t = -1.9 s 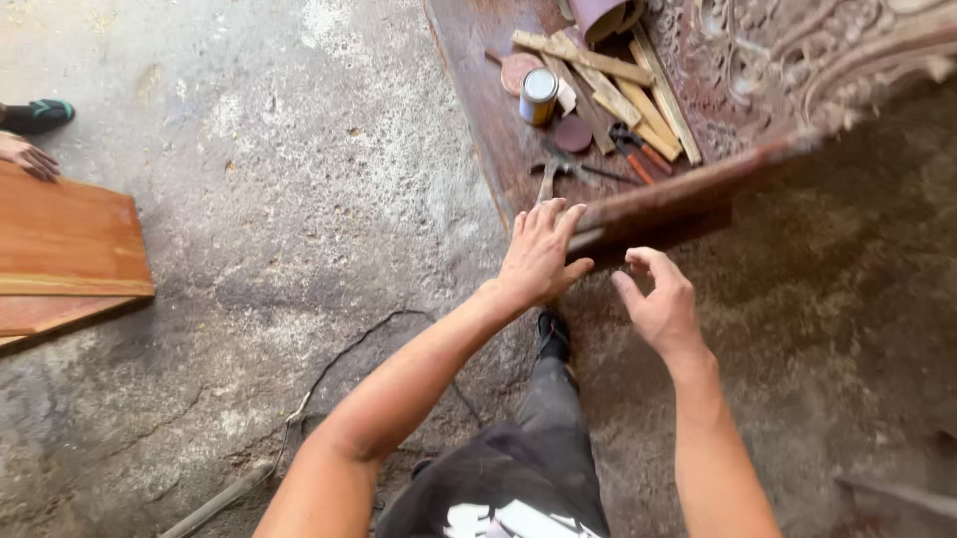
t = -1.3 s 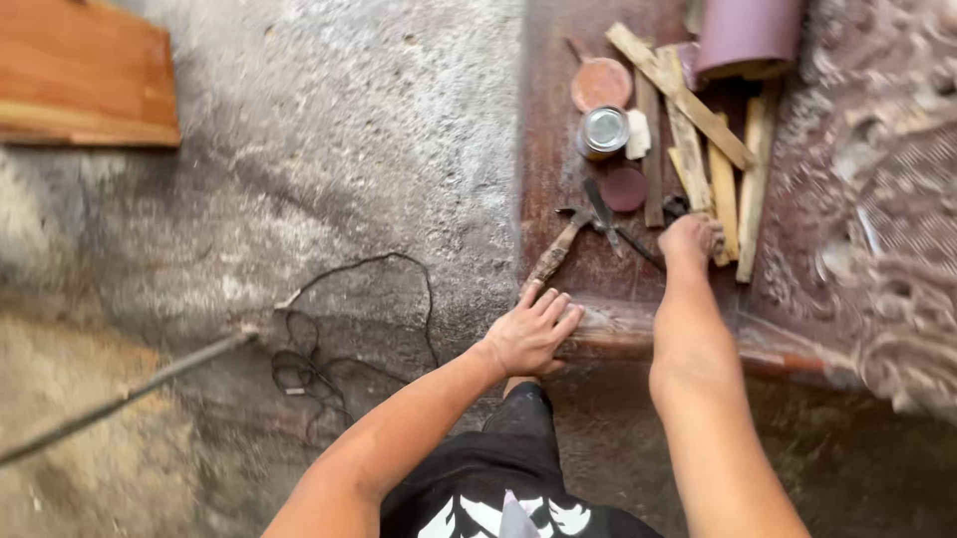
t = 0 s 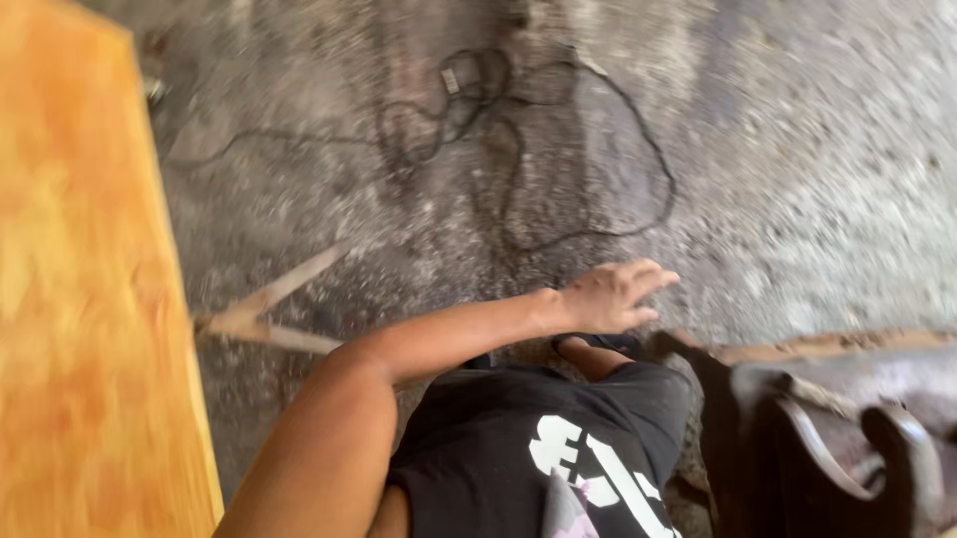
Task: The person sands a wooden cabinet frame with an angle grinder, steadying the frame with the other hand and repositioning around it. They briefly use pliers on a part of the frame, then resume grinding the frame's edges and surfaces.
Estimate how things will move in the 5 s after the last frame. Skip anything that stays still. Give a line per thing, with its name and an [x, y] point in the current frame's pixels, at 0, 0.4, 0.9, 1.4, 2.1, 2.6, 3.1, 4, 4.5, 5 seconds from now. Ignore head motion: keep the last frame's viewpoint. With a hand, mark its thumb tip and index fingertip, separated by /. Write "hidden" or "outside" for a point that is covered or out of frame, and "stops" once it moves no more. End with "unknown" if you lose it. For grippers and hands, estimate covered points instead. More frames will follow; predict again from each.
orange-handled pincer pliers: hidden [540, 178] [244, 84] outside outside outside outside outside outside outside
left hand: [655, 322]/[677, 278] [357, 292]/[336, 250] [201, 233]/[168, 202] [18, 98]/outside outside outside outside outside stops
right hand: [899, 450]/[896, 441] [573, 205]/[563, 189] [264, 70]/[268, 109] outside outside outside outside outside outside outside

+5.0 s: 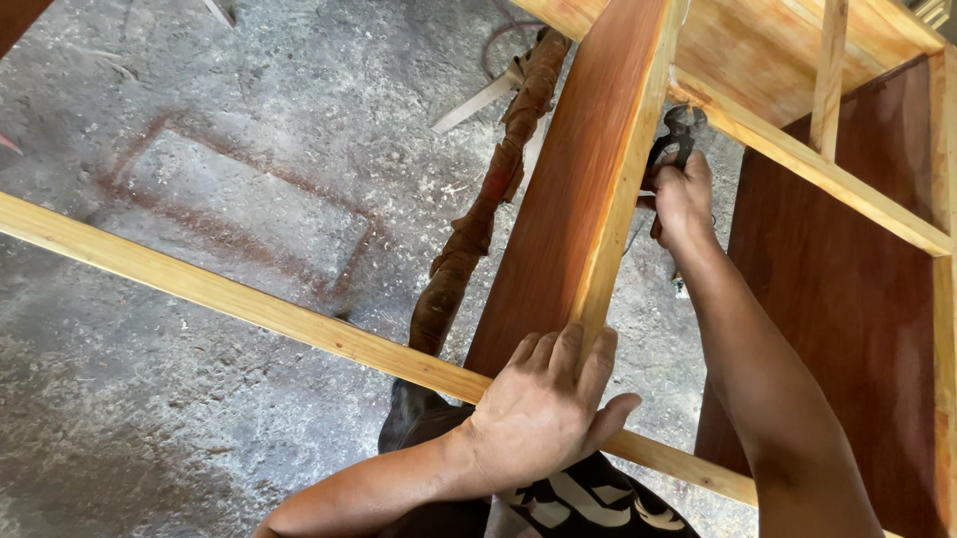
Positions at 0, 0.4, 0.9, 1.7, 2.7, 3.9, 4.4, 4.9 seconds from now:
orange-handled pincer pliers: [674, 148] [671, 143] [676, 153] [656, 155] outside outside hidden hidden
left hand: [632, 401]/[601, 332] [631, 404]/[599, 333] [624, 403]/[595, 332] [605, 399]/[577, 337] [592, 488]/[608, 413] outside outside outside
right hand: [661, 177]/[660, 161] [660, 169]/[659, 153] [673, 180]/[677, 166] [646, 165]/[656, 156] outside outside outside outside

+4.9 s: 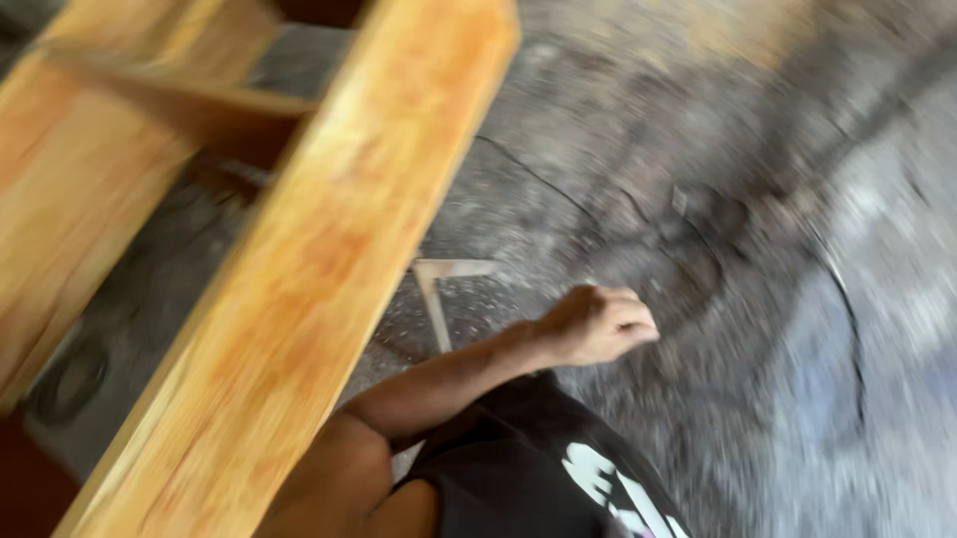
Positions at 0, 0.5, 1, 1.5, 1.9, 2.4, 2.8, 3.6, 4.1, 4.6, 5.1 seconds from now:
yellow corded angle grinder: [417, 80] [417, 80] [417, 80] [417, 80] [417, 80] [417, 80] [417, 80] [417, 80] [417, 80] [427, 82] [390, 26]
left hand: [656, 334]/[647, 329] [457, 179]/[456, 178] [509, 154]/[510, 153] outside outside outside outside outside [414, 25]/[419, 47] [415, 97]/[426, 92] [392, 28]/[396, 35]
right hand: [941, 496]/[948, 493] [580, 230]/[577, 225] [630, 195]/[629, 195] [667, 53]/[665, 53] outside outside outside outside [403, 15]/[411, 6] outside outside/[392, 8]

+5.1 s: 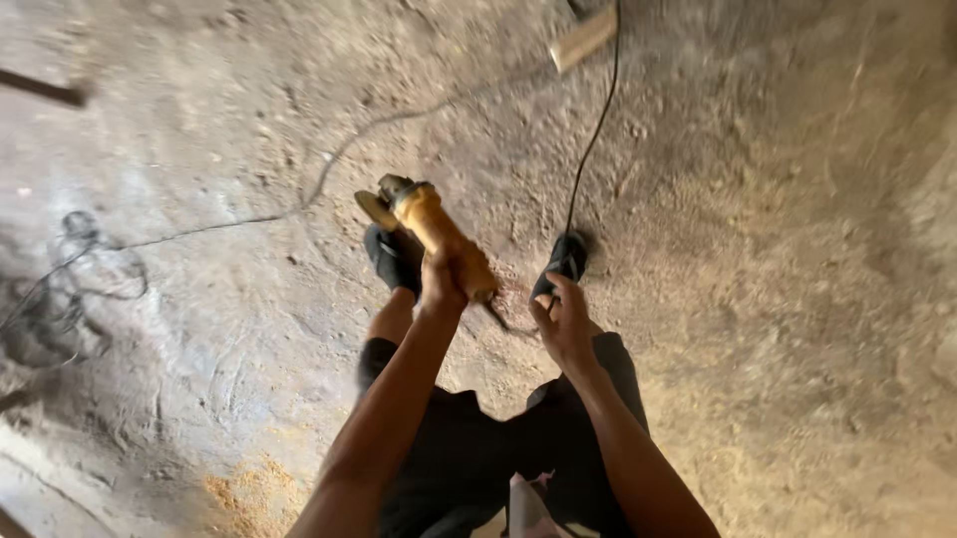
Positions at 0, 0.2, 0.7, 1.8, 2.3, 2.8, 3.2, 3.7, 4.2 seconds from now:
yellow corded angle grinder: [431, 232] [302, 365] outside outside [295, 405] [409, 335] [397, 324] [267, 412] hidden
white extension power strip: [583, 40] [583, 40] [583, 40] [492, 173] [538, 114] [583, 93] [584, 89] [274, 275] hidden
left hand: [455, 232]/[466, 229] [342, 404]/[373, 329] outside outside [330, 415]/[357, 376] [427, 361]/[447, 337] [422, 346]/[442, 320] [361, 455]/[337, 361] unknown
right hand: [528, 296]/[547, 265] [482, 309]/[525, 273] [844, 182]/[913, 156] outside [624, 178]/[660, 180] [598, 85]/[613, 82] [584, 75]/[604, 69] [308, 442]/[318, 360] unknown

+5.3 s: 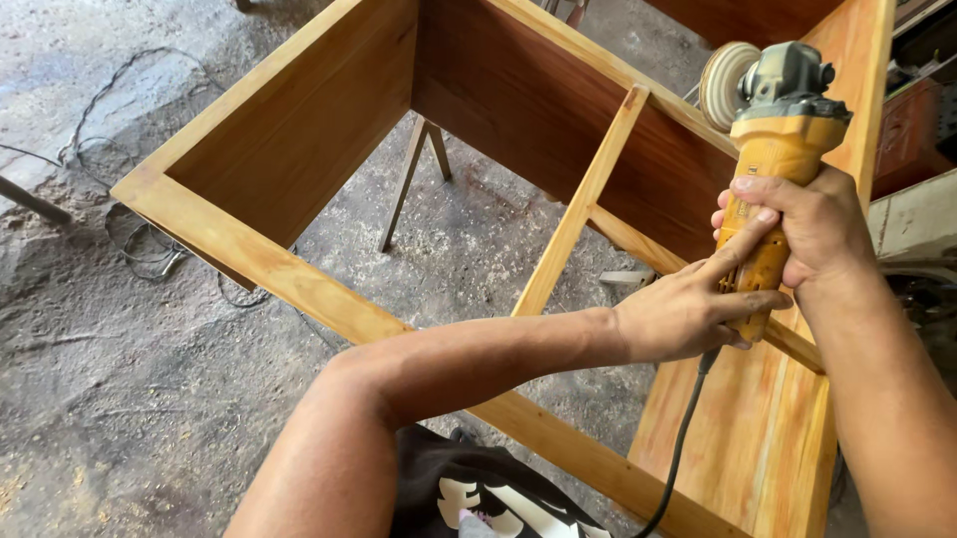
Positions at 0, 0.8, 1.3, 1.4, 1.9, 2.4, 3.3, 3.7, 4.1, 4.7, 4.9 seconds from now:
yellow corded angle grinder: [772, 187] [713, 169] [694, 150] [703, 150] [714, 162] [701, 152] [712, 150] [712, 169] [706, 145] [710, 174] [712, 147]
left hand: [729, 340]/[791, 303] [589, 242]/[573, 198] [590, 248]/[574, 206] [591, 246]/[574, 206] [587, 241]/[573, 204] [584, 248]/[570, 208] [582, 251]/[569, 212] stops
right hand: [746, 181]/[744, 177] [691, 166]/[692, 168] [675, 147]/[677, 154] [677, 143]/[680, 149] [694, 160]/[695, 166] [682, 151]/[684, 158] [692, 146]/[693, 153] [692, 171]/[692, 171] [683, 147]/[686, 152] [692, 177]/[689, 176] [693, 142]/[693, 147]

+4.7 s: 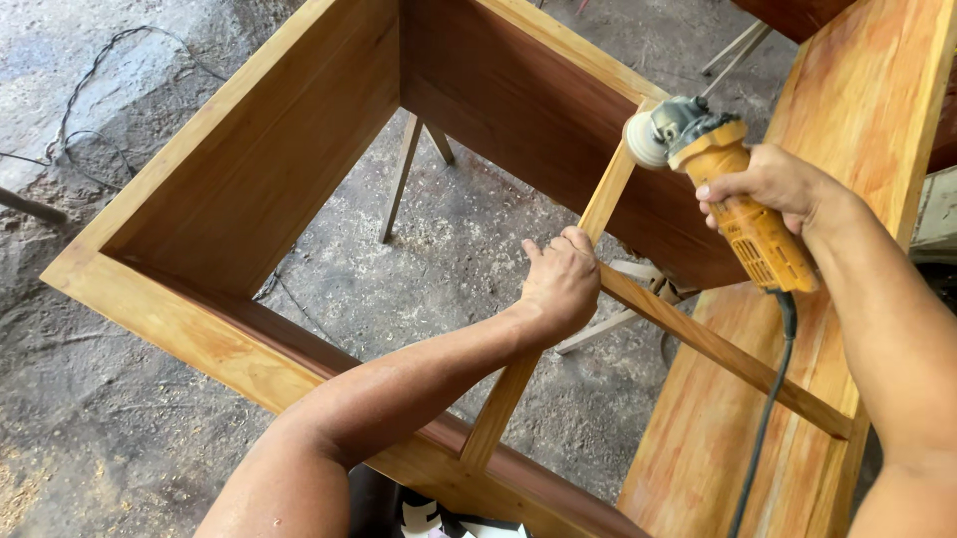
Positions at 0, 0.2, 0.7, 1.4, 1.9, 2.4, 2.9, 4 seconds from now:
yellow corded angle grinder: [728, 190] [732, 157] [711, 139] [865, 242] [741, 495] outside outside outside
left hand: [577, 275]/[565, 235] [577, 275]/[567, 239] [582, 275]/[569, 232] [601, 264]/[582, 224] outside/[608, 516] outside outside outside
right hand: [706, 194]/[704, 190] [710, 152]/[710, 154] [688, 131]/[691, 135] [838, 233]/[839, 233] outside outside outside outside

